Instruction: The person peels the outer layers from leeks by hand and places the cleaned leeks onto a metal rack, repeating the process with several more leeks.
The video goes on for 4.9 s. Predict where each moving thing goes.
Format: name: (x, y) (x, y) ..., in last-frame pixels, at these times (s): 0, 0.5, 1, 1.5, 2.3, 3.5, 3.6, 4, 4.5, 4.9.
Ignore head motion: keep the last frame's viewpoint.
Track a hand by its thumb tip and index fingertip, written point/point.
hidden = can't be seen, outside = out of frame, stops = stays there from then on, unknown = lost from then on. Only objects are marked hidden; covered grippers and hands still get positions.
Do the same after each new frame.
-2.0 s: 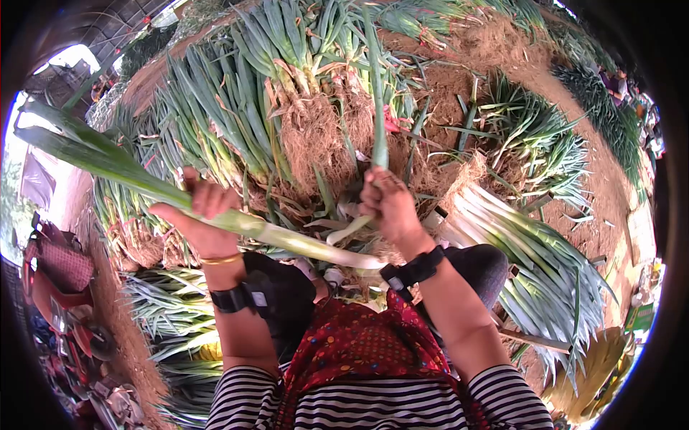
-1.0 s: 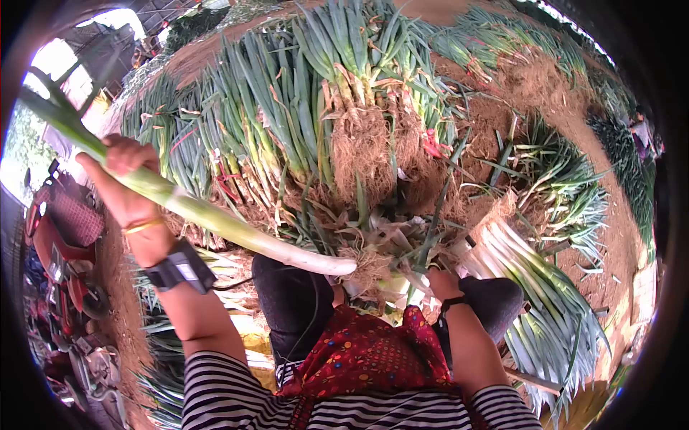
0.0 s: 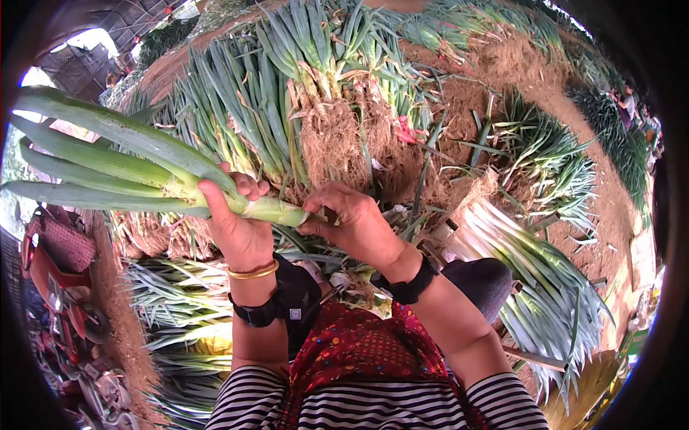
large leek with long white stalk: (264, 210) (266, 204) (225, 185) (210, 193) (173, 190) (248, 192) (253, 192) (260, 176) (539, 149) (584, 235)
pale leek skin strip: (304, 218) (316, 231) (380, 255) (374, 256) (388, 256) hidden hidden hidden hidden hidden
left hand: (196, 186)/(225, 165) (222, 164)/(231, 148) (186, 143)/(186, 149) (160, 152)/(162, 158) (115, 160)/(123, 156) (164, 139)/(190, 109) (167, 138)/(195, 105) (181, 118)/(212, 77) (585, 151)/(581, 139) (575, 249)/(583, 233)
right hand: (310, 226)/(313, 208) (327, 238)/(323, 224) (405, 247)/(415, 244) (382, 274)/(385, 249) (399, 271)/(399, 226) (369, 235)/(367, 234) (375, 233)/(373, 231) (414, 225)/(411, 216) (618, 201)/(628, 177) (609, 262)/(609, 237)

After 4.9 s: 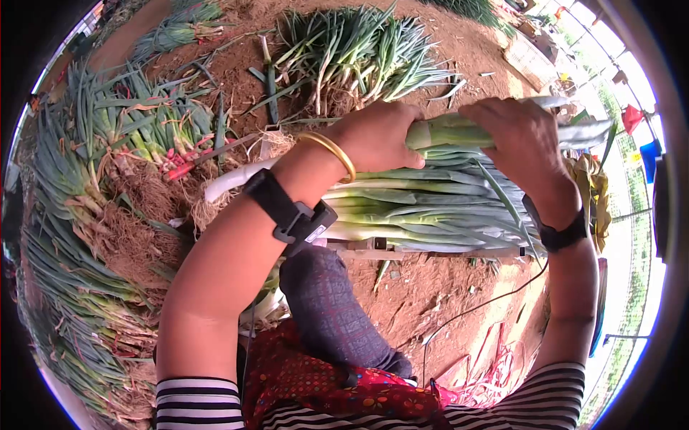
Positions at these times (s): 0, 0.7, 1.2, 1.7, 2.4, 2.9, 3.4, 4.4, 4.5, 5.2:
large leek with long white stalk: (422, 134) (409, 135) (390, 153) (395, 153) (396, 147) (386, 155) (378, 157) (397, 157) (395, 157) (371, 158)
left hand: (417, 167)/(418, 130) (394, 168)/(385, 144) (392, 181)/(387, 160) (393, 188)/(388, 165) (400, 212)/(403, 173) (403, 208)/(403, 174) (336, 165)/(328, 150) (330, 165)/(331, 154) (330, 164)/(330, 153) (324, 170)/(322, 161)
right hand: (494, 139)/(471, 109) (456, 135)/(448, 122) (428, 148)/(434, 146) (424, 147)/(433, 142) (428, 150)/(413, 134) (412, 161)/(405, 145) (409, 159)/(404, 145) (457, 159)/(465, 137) (455, 169)/(456, 141) (378, 162)/(376, 157)

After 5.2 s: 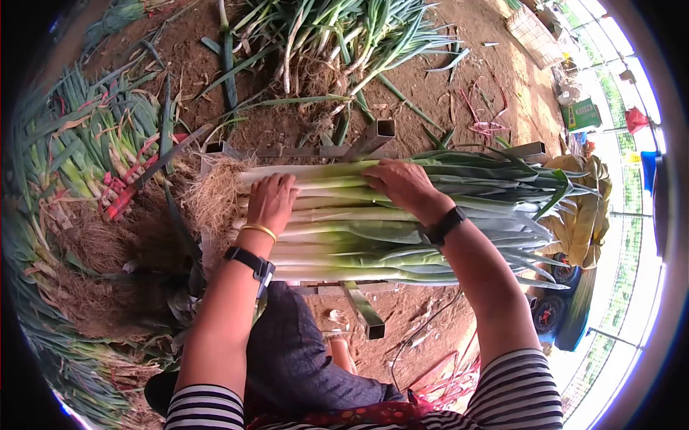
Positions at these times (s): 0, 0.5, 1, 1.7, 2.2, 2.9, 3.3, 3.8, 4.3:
left hand: (295, 193)/(292, 179) (295, 191)/(290, 176) (274, 190)/(276, 186) (279, 188)/(281, 185) (402, 230)/(387, 189) (395, 246)/(389, 205) (377, 375)/(396, 304) unknown
right hand: (373, 185)/(368, 174) (372, 185)/(370, 174) (371, 180)/(375, 177) (392, 197)/(382, 180) (398, 191)/(387, 175) (392, 199)/(385, 190) (391, 193)/(386, 187) (360, 217)/(348, 205) (262, 351)/(246, 349)

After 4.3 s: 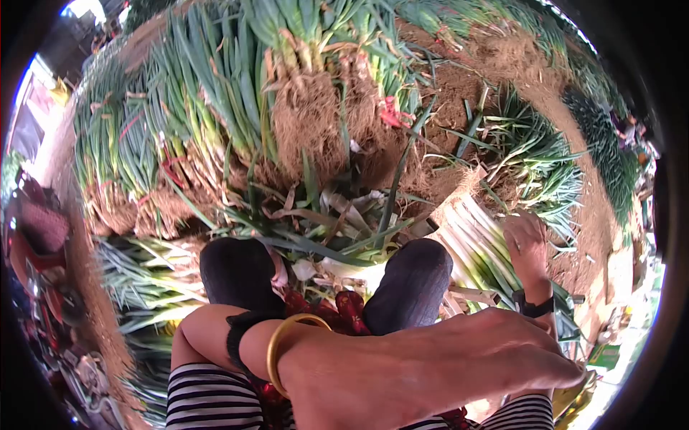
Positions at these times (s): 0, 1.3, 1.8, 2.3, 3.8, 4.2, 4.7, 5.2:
leek with broad blue-green leaves: hidden (277, 158) (251, 150) (239, 228) (143, 194) (156, 208) (182, 200) (200, 224)
long green outer leek leaf: hidden hidden hidden hidden (82, 215) (95, 213) (99, 220) (191, 152)
left hand: outside/(566, 388) (208, 135)/(218, 136) (181, 156)/(188, 152) (192, 177)/(214, 162) (83, 174)/(88, 147) (102, 168)/(107, 149) (109, 193)/(127, 188) (126, 229)/(164, 193)
right hand: (510, 233)/(507, 227) (269, 190)/(280, 189) (239, 179)/(246, 178) (234, 272)/(232, 240) (351, 245)/(358, 207) (329, 276)/(316, 259) (298, 264)/(297, 210) (261, 200)/(262, 194)

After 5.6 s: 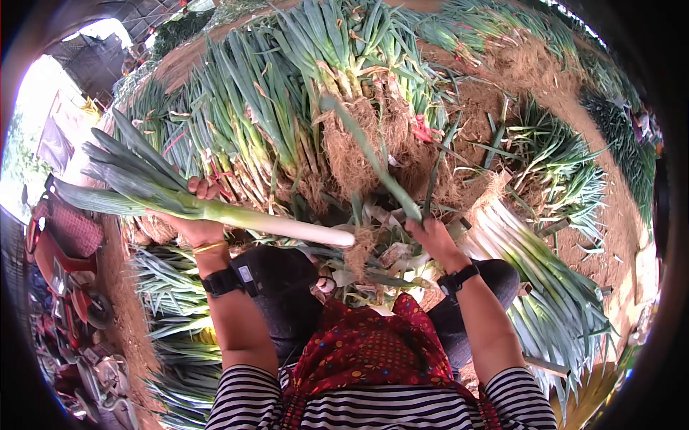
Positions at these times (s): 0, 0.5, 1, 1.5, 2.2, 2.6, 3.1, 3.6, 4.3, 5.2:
leek with broad blue-green leaves: (215, 211) (243, 200) (294, 209) (294, 211) (288, 231) (285, 234) (287, 246) (202, 251) (256, 202) (275, 209)
pale leek skin strip: hidden hidden hidden hidden (400, 208) (408, 207) (435, 230) (410, 216) hidden hidden
narrow blue-green leek leaf: hidden hidden hidden hidden (140, 239) (150, 221) (174, 304) (116, 288) hidden hidden
left hand: (147, 213)/(180, 166) (149, 199)/(194, 130) (248, 178)/(259, 166) (250, 181)/(255, 158) (232, 227)/(234, 180) (223, 230)/(232, 181) (215, 250)/(218, 204) (141, 244)/(146, 210) (279, 211)/(279, 200) unknown
right hand: (407, 228)/(411, 225) (305, 237)/(302, 202) (347, 230)/(344, 217) (350, 227)/(350, 219) (415, 197)/(405, 200) (404, 207)/(397, 209) (432, 219)/(435, 219) (412, 233)/(415, 234) (307, 228)/(308, 214) unknown

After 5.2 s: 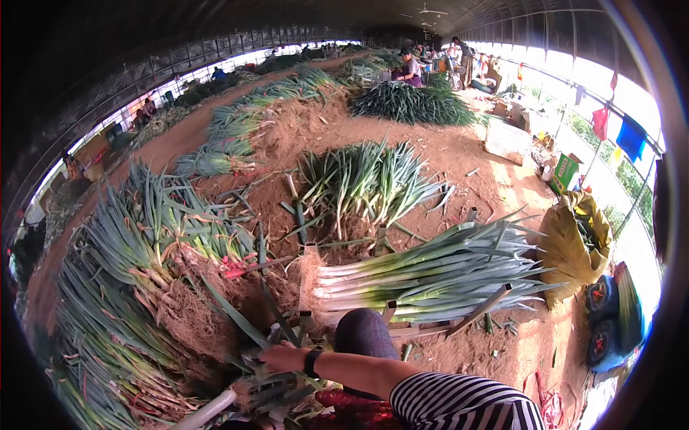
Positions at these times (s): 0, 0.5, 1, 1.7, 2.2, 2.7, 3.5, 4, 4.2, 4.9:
leek with broad blue-green leaves: (164, 406) (171, 405) (168, 401) (174, 401) (169, 409) (160, 411) (154, 411) (161, 404) (161, 402) (138, 415)
translucent white leek skin: hidden hidden hidden (197, 364) (228, 362) (220, 358) (232, 360) (241, 348) (248, 340) (234, 384)

